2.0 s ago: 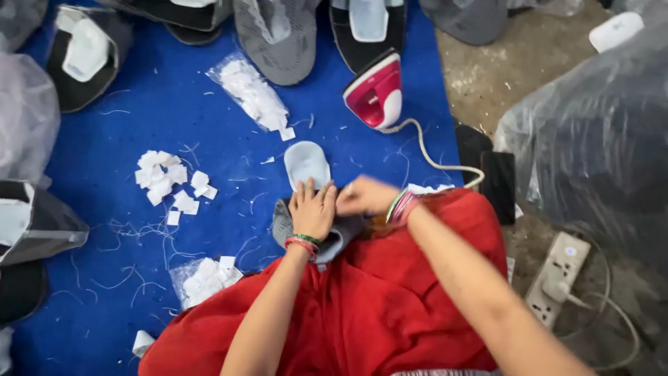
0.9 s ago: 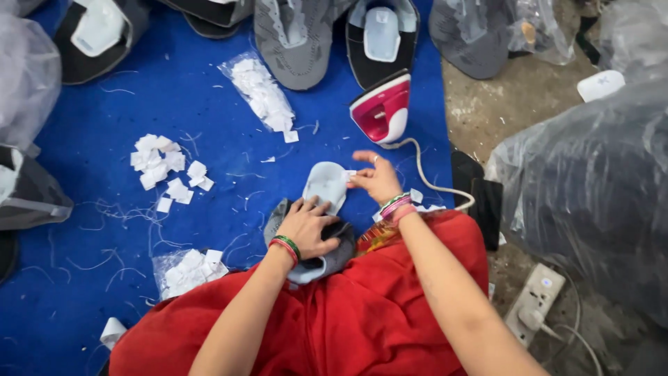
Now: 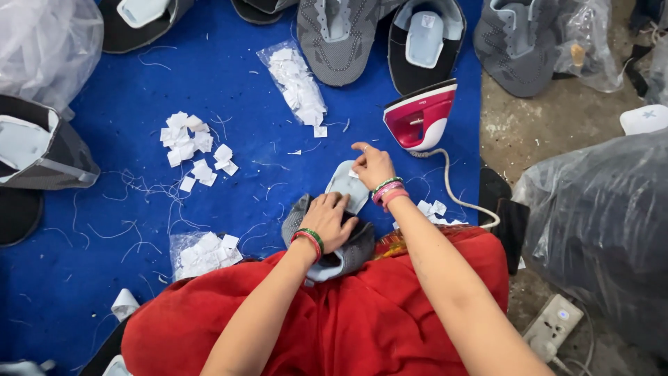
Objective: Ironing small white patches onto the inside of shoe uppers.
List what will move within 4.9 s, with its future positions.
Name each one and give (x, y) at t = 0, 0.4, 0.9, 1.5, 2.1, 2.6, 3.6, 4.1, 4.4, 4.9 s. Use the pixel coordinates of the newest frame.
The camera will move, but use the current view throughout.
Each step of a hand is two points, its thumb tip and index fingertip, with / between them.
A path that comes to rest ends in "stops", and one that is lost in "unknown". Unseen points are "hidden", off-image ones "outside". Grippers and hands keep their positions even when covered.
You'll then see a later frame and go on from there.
pink and white iron: (421, 119) (421, 119) (421, 119) (421, 119) (381, 162) (373, 165) (371, 172) (377, 165) (414, 78) (426, 112)
grey shoe upper: (332, 230) (329, 227) (329, 226) (329, 226) (328, 231) (330, 229) (333, 228) (333, 225) (330, 220) (327, 217)
small white patch: (354, 173) (351, 170) (351, 172) (352, 171) hidden hidden hidden hidden (338, 163) (338, 163)
left hand: (356, 220)/(351, 197) (357, 201)/(345, 173) (353, 200)/(345, 174) (352, 200)/(347, 174) (347, 204)/(346, 174) (370, 252)/(352, 206) (367, 243)/(350, 198) (369, 241)/(350, 197) (365, 217)/(334, 190) (362, 215)/(331, 186)
right hand: (355, 168)/(351, 147) (351, 165)/(354, 141) (355, 174)/(352, 168) (408, 143)/(440, 135) (352, 173)/(373, 163) (344, 175)/(368, 165) (346, 185)/(363, 168) (355, 166)/(374, 153) (404, 92)/(418, 97) (403, 155)/(428, 139)

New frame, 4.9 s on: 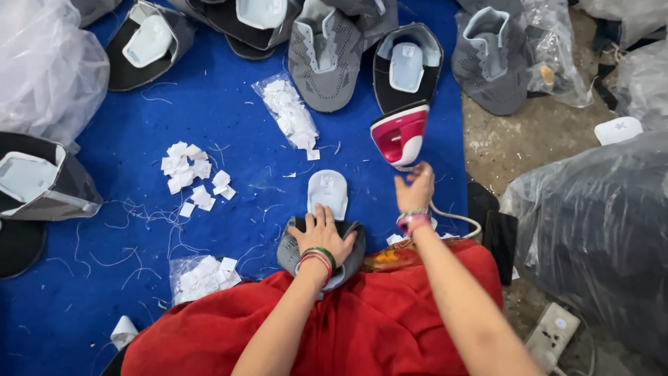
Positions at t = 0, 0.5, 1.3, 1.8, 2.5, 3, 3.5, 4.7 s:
grey shoe upper: (38, 180) (38, 180) (38, 180) (37, 179) (328, 172) (344, 193) (328, 232) (328, 233)
small white patch: (313, 155) (313, 155) (313, 155) (313, 155) (313, 155) (313, 155) (313, 155) (328, 180)
left hand: (355, 233)/(324, 207) (354, 240)/(326, 207) (179, 170)/(179, 159) (110, 210)/(70, 189) (279, 139)/(285, 142) (347, 201)/(335, 181) (308, 170)/(306, 165) (320, 175)/(323, 173)
right hand: (392, 174)/(415, 159) (326, 183)/(328, 175) (339, 230)/(332, 223) (403, 58)/(386, 74) (372, 152)/(358, 140) (392, 159)/(367, 162) (335, 261)/(322, 239) (330, 236)/(335, 184)

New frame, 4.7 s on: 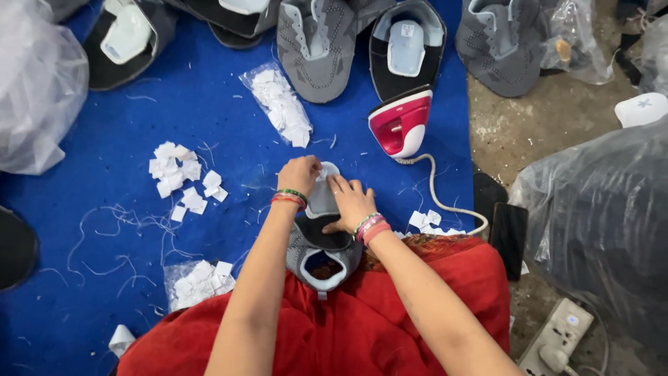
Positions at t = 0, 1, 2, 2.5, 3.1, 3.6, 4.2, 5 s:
pink and white iron: (401, 124) (401, 124) (346, 174) (344, 180) (341, 169) (352, 193) (387, 119) (399, 144)
grey shoe upper: (323, 230) (322, 226) (314, 233) (321, 243) (321, 244) (319, 244) (324, 241) (321, 235)
left hand: (315, 168)/(318, 166) (312, 202)/(317, 176) (357, 248)/(343, 216) (362, 263)/(352, 223) (363, 260)/(352, 220) (364, 262)/(352, 220) (363, 260)/(349, 217) (365, 254)/(347, 209)
right hand: (327, 232)/(331, 177) (359, 188)/(377, 177) (328, 181)/(341, 161) (328, 179)/(343, 162) (323, 179)/(338, 162) (338, 193)/(350, 171) (391, 120)/(409, 118) (327, 178)/(329, 166)

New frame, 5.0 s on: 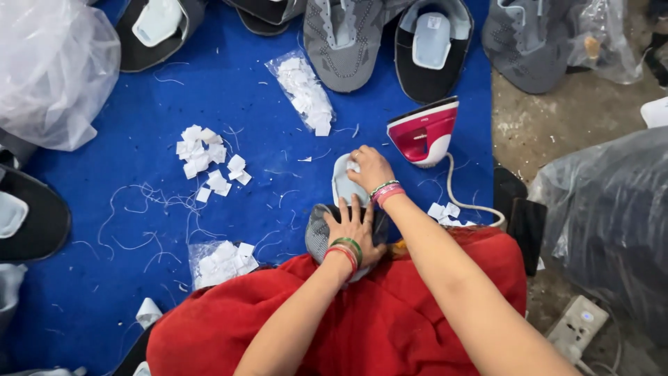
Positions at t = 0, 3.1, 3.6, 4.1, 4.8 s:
right hand: (350, 169)/(352, 157) (423, 260)/(415, 252) (410, 256)/(402, 249) (357, 276)/(341, 263) (412, 165)/(387, 158)

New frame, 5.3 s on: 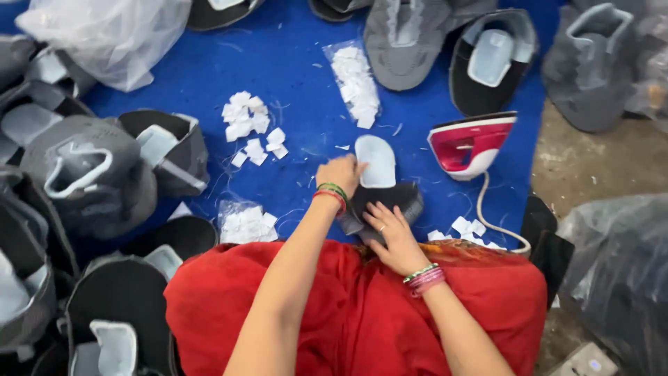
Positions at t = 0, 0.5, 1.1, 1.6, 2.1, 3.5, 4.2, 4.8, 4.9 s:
pink and white iron: (471, 145) (471, 145) (471, 145) (471, 145) (471, 145) (468, 138) (413, 166) (407, 173) (411, 173)
grey shoe upper: (376, 196) (370, 190) (377, 215) (373, 215) (371, 212) (364, 218) (360, 223) (362, 223) (363, 217)
small white patch: hidden hidden hidden (351, 118) (379, 159) (384, 165) hidden hidden hidden
left hand: (365, 161)/(352, 166) (280, 153)/(283, 149) (361, 125)/(363, 122) (344, 120)/(344, 112) (370, 153)/(370, 151) (363, 191)/(377, 168) (391, 215)/(381, 193) (397, 256)/(387, 209) (396, 255)/(387, 208)
right hand: (372, 235)/(366, 209) (364, 216)/(350, 197) (364, 236)/(352, 212) (356, 227)/(353, 215) (369, 217)/(394, 177) (448, 169)/(476, 170) (382, 172)/(400, 162) (381, 168)/(400, 158) (386, 178)/(404, 162)

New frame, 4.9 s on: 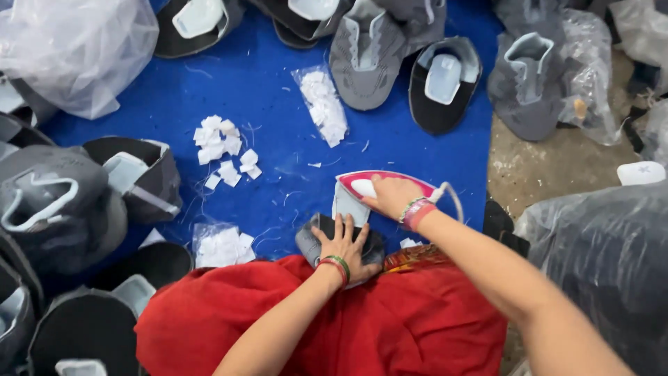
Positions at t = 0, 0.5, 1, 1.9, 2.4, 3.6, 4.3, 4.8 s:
pink and white iron: (385, 190) (381, 193) (385, 191) (443, 147) (453, 144) stops
grey shoe upper: (134, 180) (134, 180) (134, 180) (134, 180) (134, 180) (263, 110) (384, 143) (363, 225)
left hand: (379, 269)/(366, 225) (380, 270)/(366, 225) (380, 269)/(366, 226) (381, 267)/(367, 224) (382, 270)/(369, 226) (225, 100)/(236, 90) (399, 150)/(386, 131) (352, 177)/(339, 182)
right hand: (362, 196)/(377, 181) (358, 194)/(375, 180) (364, 194)/(381, 178) (431, 163)/(447, 162) (356, 190)/(359, 182) (331, 209)/(357, 152) (433, 130)/(408, 127) (351, 249)/(352, 223)

